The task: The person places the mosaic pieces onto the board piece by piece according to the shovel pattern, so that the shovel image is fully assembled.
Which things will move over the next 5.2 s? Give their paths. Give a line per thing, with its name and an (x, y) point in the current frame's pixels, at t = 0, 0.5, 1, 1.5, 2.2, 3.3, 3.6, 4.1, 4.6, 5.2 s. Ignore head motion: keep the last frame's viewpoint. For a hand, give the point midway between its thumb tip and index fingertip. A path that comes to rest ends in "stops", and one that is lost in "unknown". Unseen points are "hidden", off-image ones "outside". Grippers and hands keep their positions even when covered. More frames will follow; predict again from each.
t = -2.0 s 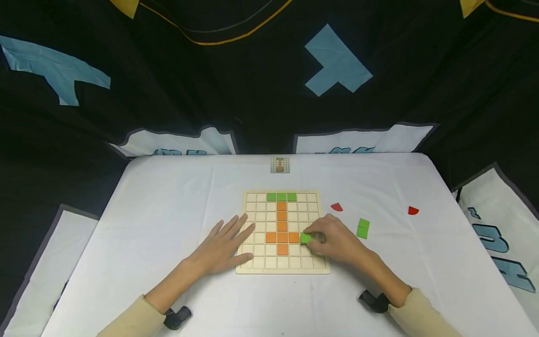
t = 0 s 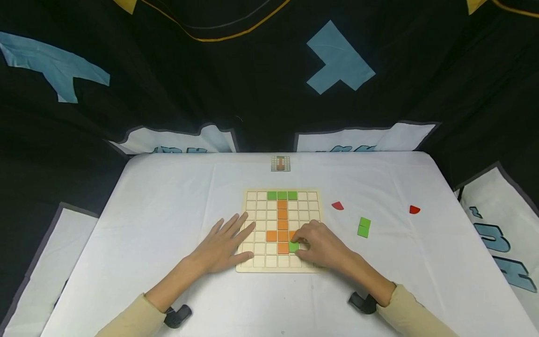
green square tile: (365, 222) (365, 222) (365, 222) (365, 222) (365, 222) (363, 218) (364, 217) (340, 219) (305, 232) (282, 245)
right hand: (289, 246) (291, 247) (290, 248) (294, 245) (354, 221) (358, 220) (358, 218) (334, 219) (300, 231) (276, 245)

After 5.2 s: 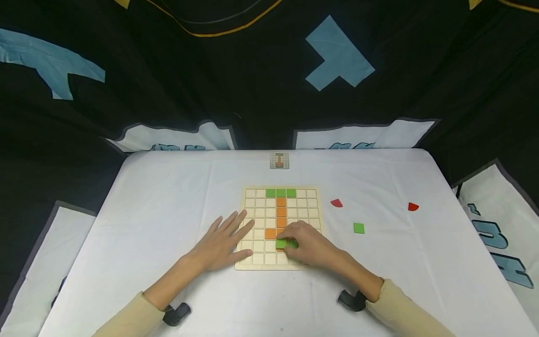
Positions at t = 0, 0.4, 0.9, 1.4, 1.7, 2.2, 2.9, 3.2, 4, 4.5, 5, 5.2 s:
green square tile: (281, 243) (278, 246) (276, 246) (270, 246) stops
green square tile: (359, 228) (359, 228) (359, 228) (359, 228) (359, 228) (359, 228) (359, 228) (359, 228) (359, 226) (358, 225) (353, 225) (344, 225)
right hand: (275, 243) (273, 244) (271, 243) (267, 242) (266, 242) (264, 243) (274, 234) (298, 227) (353, 224) (353, 226) (346, 225) (337, 225)

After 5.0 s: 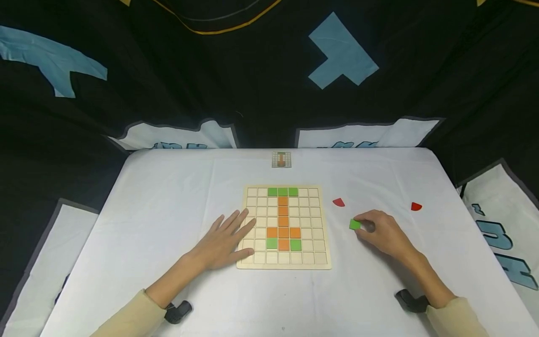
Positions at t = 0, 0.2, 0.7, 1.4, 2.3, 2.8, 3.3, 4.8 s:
green square tile: (355, 225) (346, 224) (313, 234) (288, 255) (284, 257) stops
right hand: (349, 225) (340, 225) (307, 235) (283, 254) (278, 256) (279, 256) (311, 222) (332, 207)

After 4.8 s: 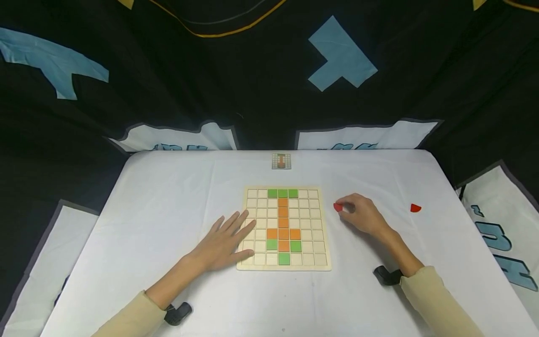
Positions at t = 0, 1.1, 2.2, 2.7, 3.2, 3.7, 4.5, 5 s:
red quarter-circle tile: (338, 207) (303, 231) (274, 259) stops
right hand: (332, 208) (297, 232) (268, 257) (267, 258) (267, 258) (266, 257) (280, 248) (336, 222)

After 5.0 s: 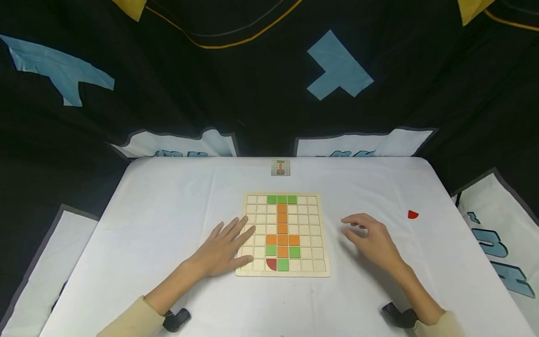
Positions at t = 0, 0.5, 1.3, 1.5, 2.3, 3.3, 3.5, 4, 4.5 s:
red quarter-circle tile: (413, 214) (412, 215) (412, 215) (413, 214) (412, 215) (364, 218) (345, 225) (310, 247) (299, 260)
right hand: (335, 227) (384, 214) (401, 214) (402, 214) (400, 215) (353, 218) (336, 226) (300, 247) (290, 260)

